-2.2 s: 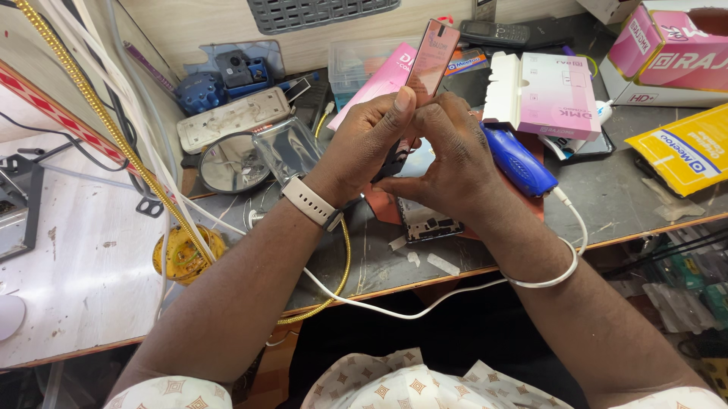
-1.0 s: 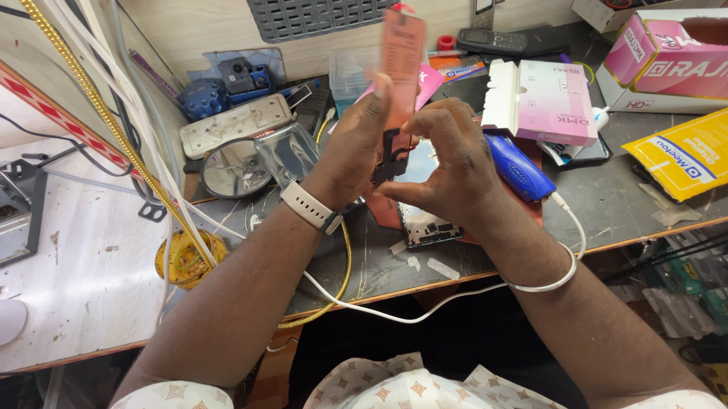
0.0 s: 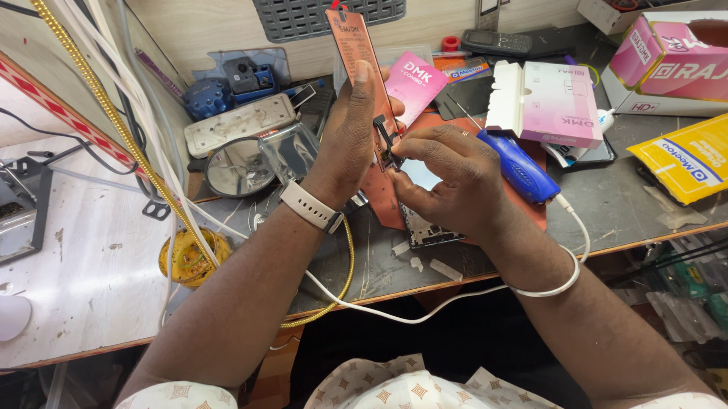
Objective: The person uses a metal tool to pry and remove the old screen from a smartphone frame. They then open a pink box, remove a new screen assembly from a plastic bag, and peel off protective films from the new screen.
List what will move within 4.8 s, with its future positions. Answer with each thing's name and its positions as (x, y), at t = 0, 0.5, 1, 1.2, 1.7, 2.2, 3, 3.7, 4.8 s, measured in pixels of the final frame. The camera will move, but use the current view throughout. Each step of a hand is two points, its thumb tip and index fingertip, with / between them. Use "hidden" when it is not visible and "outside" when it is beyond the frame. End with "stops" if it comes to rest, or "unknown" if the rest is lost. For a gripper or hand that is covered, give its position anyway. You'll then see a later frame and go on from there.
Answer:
copper-backed phone screen assembly: (365, 89) (361, 87) (374, 77) (396, 88) (439, 140) (430, 137) (438, 149) (426, 137) (395, 101)
clear protective film with black flex cable: (365, 89) (361, 87) (374, 77) (396, 86) (445, 134) (435, 132) (443, 143) (429, 132) (396, 95)
left hand: (355, 70)/(388, 73) (354, 69)/(386, 72) (372, 76)/(402, 71) (375, 78)/(425, 90) (417, 109)/(465, 147) (410, 106)/(459, 135) (421, 114)/(459, 157) (399, 91)/(463, 121) (360, 67)/(424, 84)
right hand: (391, 174)/(397, 152) (394, 168)/(399, 145) (392, 171)/(403, 137) (409, 153)/(435, 113) (486, 100)/(489, 75) (476, 102)/(487, 104) (488, 98)/(496, 95) (475, 106)/(479, 95) (431, 146)/(438, 127)

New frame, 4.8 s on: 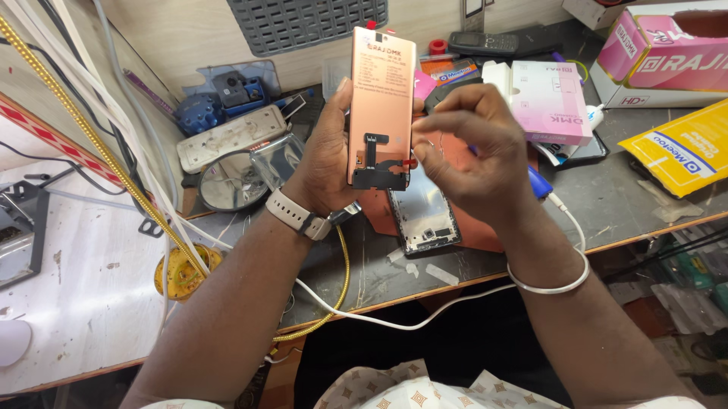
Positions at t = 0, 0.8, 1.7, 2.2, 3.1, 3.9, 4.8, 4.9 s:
copper-backed phone screen assembly: (381, 108) (434, 152) (429, 143) (407, 119) (368, 100) (377, 102) (385, 106) (385, 106)
clear protective film with black flex cable: (381, 102) (441, 142) (445, 121) (415, 109) (399, 132) (404, 135) (407, 144) (407, 144)
left hand: (344, 77)/(408, 90) (417, 132)/(441, 170) (407, 121)/(440, 152) (377, 96)/(426, 116) (334, 81)/(392, 101) (347, 85)/(395, 110) (363, 92)/(399, 133) (363, 92)/(399, 135)
right hand: (418, 151)/(422, 131) (470, 104)/(483, 91) (462, 110)/(477, 107) (431, 129)/(445, 122) (438, 134)/(448, 125) (447, 132)/(461, 127) (455, 126)/(465, 124) (455, 126)/(466, 122)

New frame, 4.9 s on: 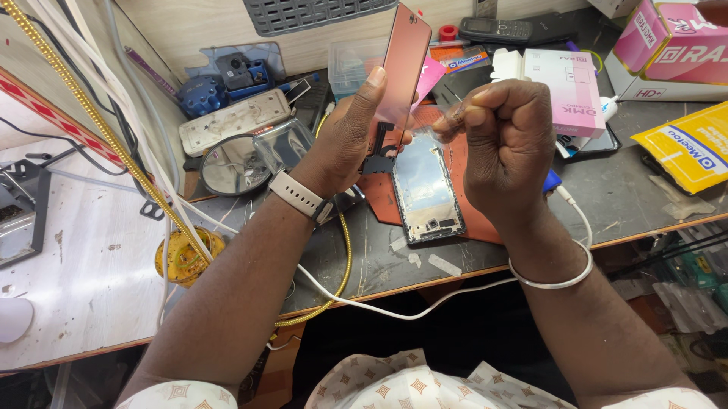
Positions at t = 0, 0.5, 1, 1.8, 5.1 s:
copper-backed phone screen assembly: (396, 87) (393, 89) (388, 87) (375, 84) (377, 73)
clear protective film with black flex cable: (419, 127) (425, 130) (427, 128) (476, 173) hidden
left hand: (374, 71)/(408, 119) (373, 77)/(410, 109) (364, 68)/(406, 95) (341, 57)/(400, 88) (340, 46)/(403, 61)
right hand: (470, 110)/(481, 105) (481, 104)/(490, 102) (489, 104)/(499, 100) (542, 125)/(564, 116) outside

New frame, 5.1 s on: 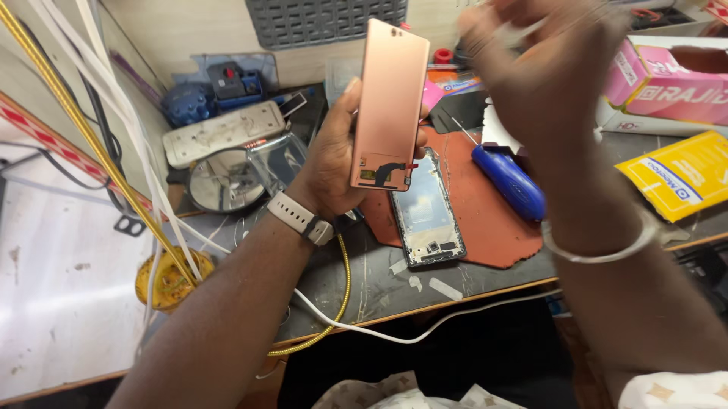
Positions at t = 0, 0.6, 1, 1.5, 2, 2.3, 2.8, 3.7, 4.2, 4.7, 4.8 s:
copper-backed phone screen assembly: (389, 106) (364, 87) (364, 88) (367, 89) (360, 87) (375, 92) (374, 89) (352, 89) (356, 90) (364, 89) (359, 87)
small black flex connector with red tab: (390, 172) (386, 150) (384, 154) (388, 154) (382, 153) (391, 157) (387, 159) (384, 170) stops
left hand: (354, 78)/(415, 95) (320, 74)/(392, 80) (321, 74)/(389, 83) (321, 76)/(394, 84) (309, 72)/(388, 73) (334, 84)/(400, 85) (339, 88)/(394, 87) (314, 80)/(367, 72) (320, 79)/(381, 78) (332, 87)/(381, 78) (326, 86)/(381, 77)
right hand: outside (410, 136)/(415, 139) (406, 152)/(413, 154) (406, 148)/(402, 144) (410, 169)/(408, 168) (405, 163)/(415, 165) (403, 153)/(399, 137) (402, 200)/(409, 194) stops

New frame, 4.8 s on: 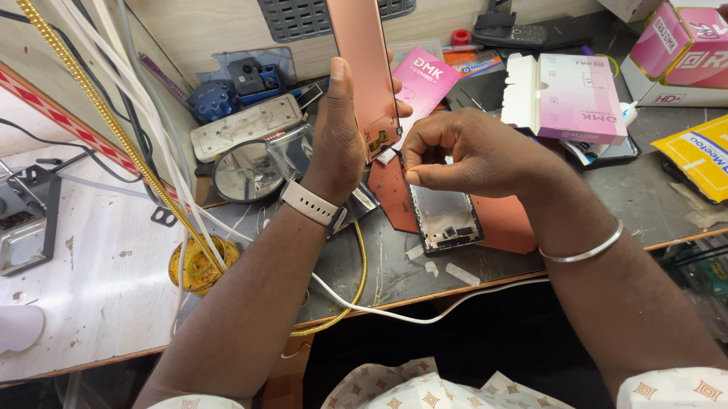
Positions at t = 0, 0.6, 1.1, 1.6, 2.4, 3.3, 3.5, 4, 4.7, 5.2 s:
copper-backed phone screen assembly: (364, 68) (373, 64) (367, 64) (372, 67) (360, 73) (378, 75) (387, 80) (391, 77) (399, 95) (424, 146)
small black flex connector with red tab: (391, 150) (389, 141) (388, 145) (385, 151) (388, 155) (478, 150) stops
bare smartphone frame: (441, 193) (441, 193) (441, 193) (441, 193) (441, 193) (441, 193) (441, 193) (437, 188) (442, 193) (527, 251)
left hand: (329, 68)/(388, 58) (341, 67)/(395, 68) (334, 66)/(390, 58) (335, 64)/(393, 62) (316, 55)/(388, 63) (325, 56)/(408, 64) (335, 56)/(422, 73) (363, 63)/(426, 72) (388, 95)/(431, 91) (422, 151)/(424, 150)
right hand: (412, 183)/(421, 176) (392, 150)/(417, 124) (401, 137)/(409, 130) (391, 154)/(391, 141) (400, 158)/(399, 148) (464, 105)/(473, 100) (459, 93)/(477, 83) (410, 236)/(474, 148) (458, 188)/(474, 145) (559, 257)/(576, 196)

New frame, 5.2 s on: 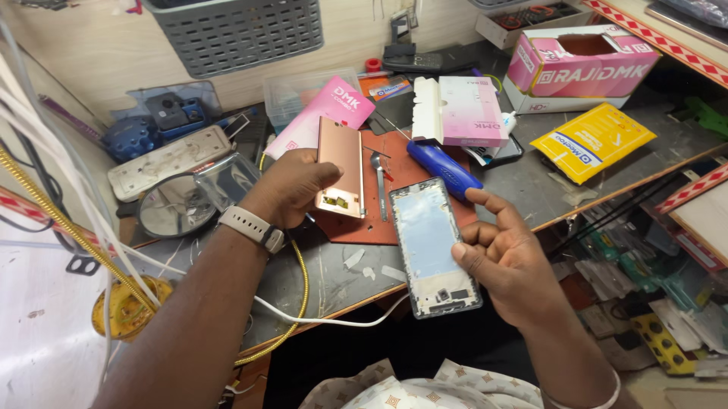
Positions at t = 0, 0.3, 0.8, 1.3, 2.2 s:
copper-backed phone screen assembly: (340, 168) (353, 176) (342, 142) hidden hidden
bare smartphone frame: (435, 248) (427, 233) (385, 200) (363, 187) (364, 185)
white glue tube: (506, 126) (506, 126) (506, 126) (494, 140) (524, 189)
small open pink screen box: (468, 110) (468, 110) (468, 110) (453, 118) (447, 129)
left hand: (340, 172)/(343, 171) (345, 172)/(325, 166) (378, 187)/(387, 173) (355, 179)/(366, 164) (352, 178)/(363, 164)
right hand: (459, 249)/(467, 196) (455, 241)/(467, 189) (430, 198)/(440, 160) (465, 172)/(483, 152) (517, 217)/(533, 193)

